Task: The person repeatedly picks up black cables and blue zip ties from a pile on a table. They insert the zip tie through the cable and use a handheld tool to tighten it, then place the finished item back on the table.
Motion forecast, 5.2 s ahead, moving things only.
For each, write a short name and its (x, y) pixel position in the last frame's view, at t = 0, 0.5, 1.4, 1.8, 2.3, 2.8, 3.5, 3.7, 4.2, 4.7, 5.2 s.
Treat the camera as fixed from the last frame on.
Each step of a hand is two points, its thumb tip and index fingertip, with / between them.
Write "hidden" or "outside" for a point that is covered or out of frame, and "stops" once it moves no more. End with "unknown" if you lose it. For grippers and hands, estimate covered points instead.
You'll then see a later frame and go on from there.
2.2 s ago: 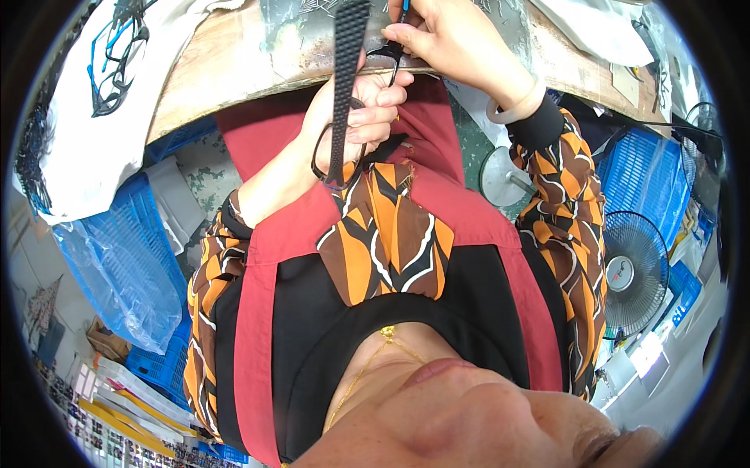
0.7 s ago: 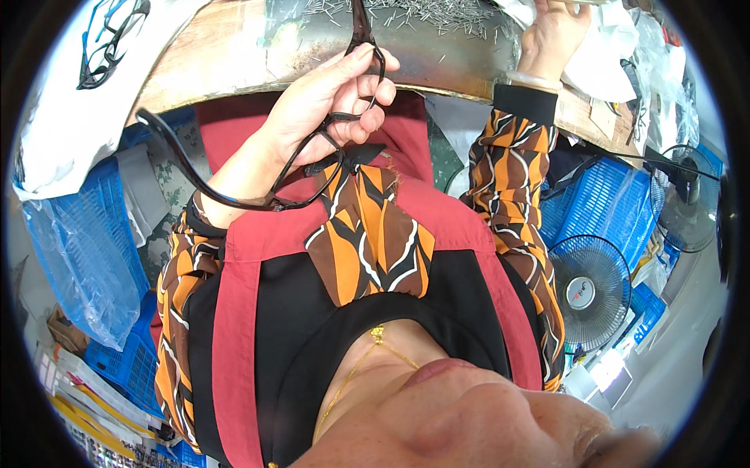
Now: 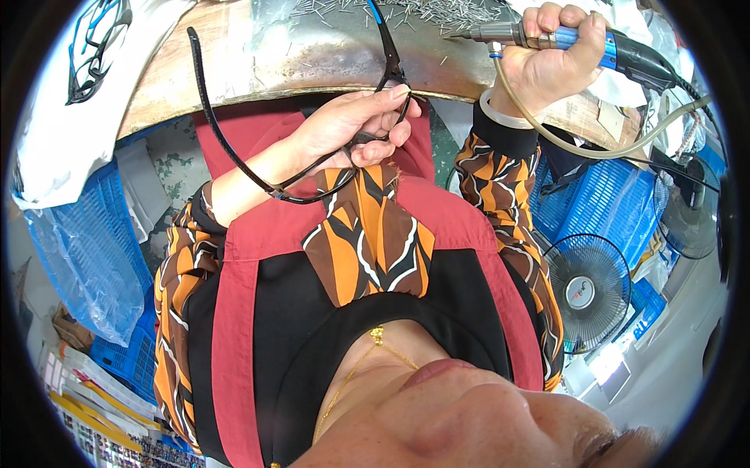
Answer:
blue and black electric screwdriver: (574, 42) (561, 57) (575, 35) (564, 26) (554, 14) (561, 16) (562, 10) (521, 6) (585, 34) (601, 39) (601, 39)
black eyeglass frame: (354, 140) (370, 121) (367, 100) (370, 62) (372, 73) (373, 88) (374, 89) (371, 85) (202, 102) (87, 110) (104, 62)
left hand: (396, 80)/(411, 113) (404, 67)/(434, 96) (389, 41)/(410, 64) (380, 59)/(386, 53) (391, 95)/(396, 83) (395, 103)/(403, 97) (395, 109)/(400, 101) (389, 99)/(390, 93) (277, 132)/(218, 64) (144, 64)/(121, 77) (142, 2)/outside
right hand: (601, 8)/(584, 2) (595, 49)/(584, 20) (589, 1)/outside outside outside outside outside outside (593, 15)/outside (601, 37)/(639, 59) outside

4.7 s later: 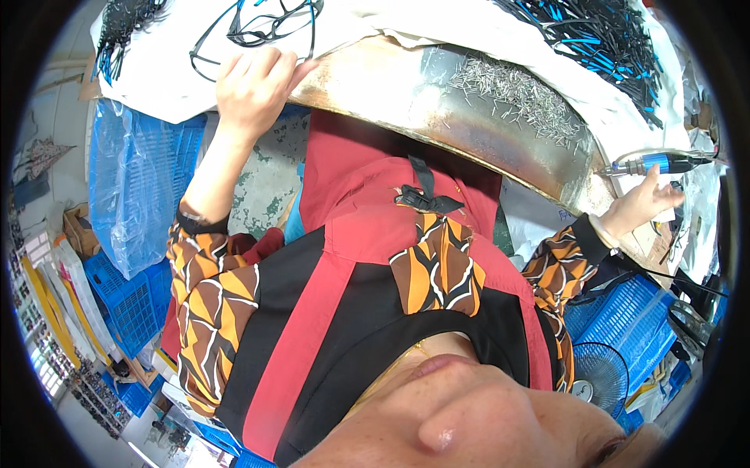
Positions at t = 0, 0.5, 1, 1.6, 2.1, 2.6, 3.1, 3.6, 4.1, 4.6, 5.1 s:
black eyeglass frame: (248, 64) (270, 34) (280, 21) (259, 42) stops
black eyeglass frame: hidden hidden hidden hidden hidden hidden (490, 153) (465, 163) (458, 168) (450, 155) (446, 178)
black and blue temple arm: hidden hidden hidden (654, 61) (641, 79) (624, 103) (599, 131) (534, 149) (541, 128) (525, 120) (470, 168)
black and blue temple arm: hidden hidden hidden hidden (556, 4) (585, 13) (611, 174) (555, 151) (564, 142) (546, 136) (560, 140)
left hand: (309, 59)/(287, 57) (315, 1)/outside (319, 30)/outside outside outside unknown
right hand: (656, 163)/(683, 186) (512, 14)/outside outside (627, 28)/(626, 30) (566, 22)/(574, 24) (578, 10)/(587, 18) (577, 136)/(624, 124) (517, 155)/(525, 144) (524, 129)/(536, 120) (513, 126)/(512, 123) (523, 122)/(529, 119)

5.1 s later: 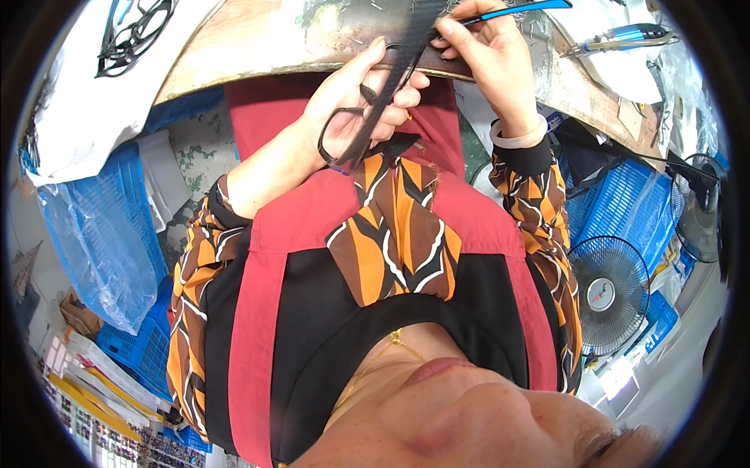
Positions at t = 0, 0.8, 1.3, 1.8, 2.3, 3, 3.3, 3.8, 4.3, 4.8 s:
blue and black electric screwdriver: (626, 36) (626, 36) (626, 36) (626, 36) (619, 22) (590, 11) (575, 0) (591, 55) (594, 61) (599, 24)
black eyeglass frame: (368, 98) (369, 100) (268, 67) (259, 29) (295, 76) (372, 136) (375, 124) (391, 119) (396, 120) (377, 122)
black and blue temple arm: (393, 76) (385, 80) (403, 60) (428, 35) (393, 123) (237, 97) (245, 92) (251, 91) (247, 90) (259, 184)
black and blue temple arm: (498, 13) (429, 22) (400, 18) hidden hidden (409, 16) (405, 16) (400, 21) (400, 19) (371, 13)
left hand: (377, 35)/(430, 84) (376, 37)/(438, 82) (226, 57)/(204, 17) outside outside/(354, 10) (425, 79)/(438, 116) (417, 73)/(435, 100) (423, 64)/(445, 87) (426, 64)/(452, 96) (405, 47)/(430, 70)
right hand: (443, 4)/outside (416, 3)/outside (359, 31)/outside (596, 29)/(637, 37) (603, 14)/(618, 19) outside outside (593, 23)/outside (589, 43)/(594, 20) outside

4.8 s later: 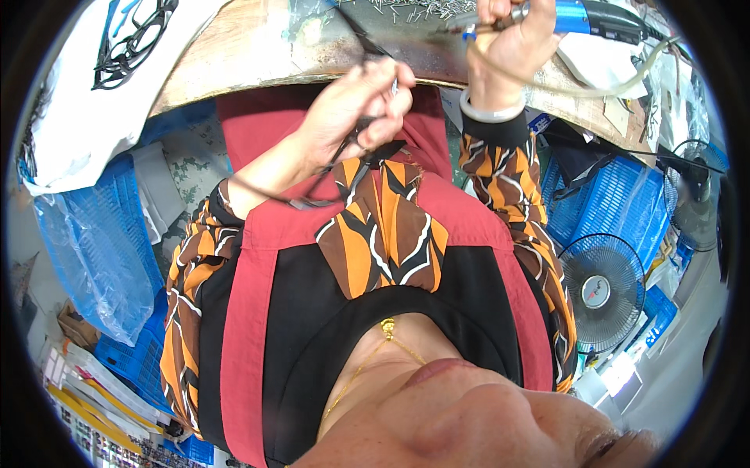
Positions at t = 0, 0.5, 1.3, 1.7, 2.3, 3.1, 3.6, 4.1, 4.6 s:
blue and black electric screwdriver: (565, 16) (557, 2) outside outside outside (596, 11) (620, 38) stops
black eyeglass frame: (357, 126) (339, 85) (345, 92) (344, 93) (349, 102) (138, 162) (133, 61) (111, 77) (111, 77)
black and blue temple arm: (248, 187) (415, 181) (417, 162) (413, 156) (434, 169) (46, 154) (60, 66) hidden hidden
black and blue temple arm: (349, 23) (455, 83) (456, 86) (456, 85) (447, 100) (174, 88) hidden hidden hidden
left hand: (381, 54)/(406, 74) (380, 96)/(376, 79) (384, 116)/(378, 96) (386, 120)/(375, 98) (390, 123)/(374, 107) (171, 147)/(143, 151) outside/(157, 5) (176, 5)/outside unknown
right hand: outside outside outside outside outside (597, 5)/(604, 2) outside outside outside

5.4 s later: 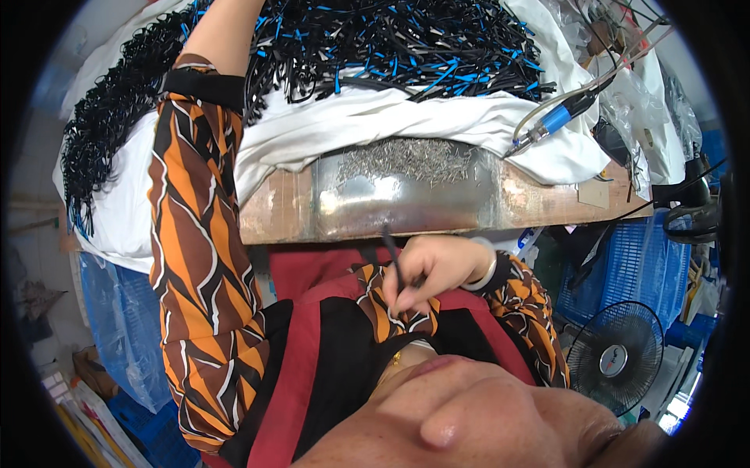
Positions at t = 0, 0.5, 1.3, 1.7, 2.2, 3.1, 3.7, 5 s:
blue and black electric screwdriver: (554, 119) (554, 119) (554, 119) (554, 119) (554, 119) (554, 119) (555, 108) (491, 181)
black eyeglass frame: hidden (332, 269) (370, 259) (368, 258) (342, 235) (357, 235) (309, 210) (378, 264)
black and blue temple arm: (395, 260) (410, 208) (398, 190) (394, 187) (332, 215) (360, 215) (411, 213) (286, 251)
black and blue temple arm: hidden (432, 179) (439, 184) (432, 175) (440, 187) (411, 176) hidden (371, 194)
left hand: outside (368, 220)/(381, 210) (370, 214)/(407, 239) (367, 213)/(403, 241) (360, 233)/(326, 225) (373, 244)/(335, 234) (274, 142)/(305, 122) (391, 223)/(409, 241)
right hand: (393, 307)/(389, 307) (412, 206)/(414, 197) (394, 204)/(401, 191) (389, 197)/(397, 188) (404, 200)/(410, 193) (391, 167)/(394, 163) (547, 91)/(557, 84) (476, 168)/(483, 155)

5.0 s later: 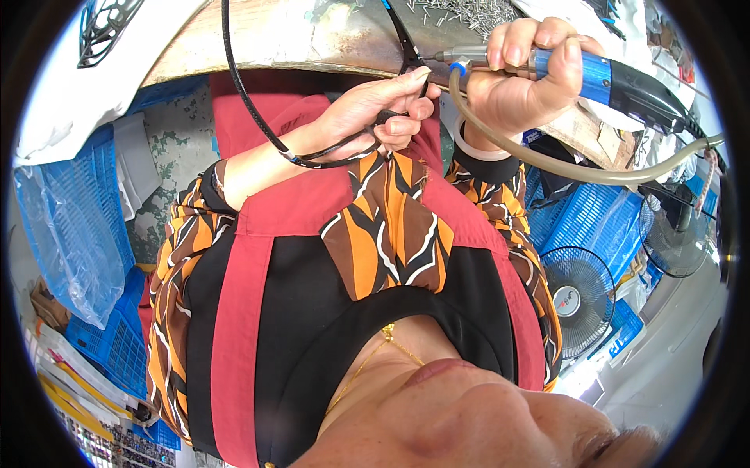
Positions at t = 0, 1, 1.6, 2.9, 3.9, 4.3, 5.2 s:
blue and black electric screwdriver: (584, 75) (586, 32) (581, 23) (582, 33) (581, 27) (575, 19) (610, 51)
black eyeglass frame: (382, 119) (353, 53) (360, 91) (357, 94) (356, 97) (358, 96) (114, 103)
black and blue temple arm: (240, 88) (422, 185) (416, 205) (412, 203) (413, 200) (417, 200) (48, 92)
black and blue temple arm: (396, 21) (486, 99) (473, 101) (469, 99) (466, 100) (467, 100) (165, 21)
left hand: (416, 68)/(435, 98) (379, 46)/(381, 32) (389, 100)/(400, 83) (385, 102)/(393, 86) (383, 103)/(392, 91) (387, 105)/(393, 93) (169, 74)/(138, 65)
right hand: (581, 52)/(594, 44) outside outside outside (589, 5)/outside outside (610, 40)/(610, 38)

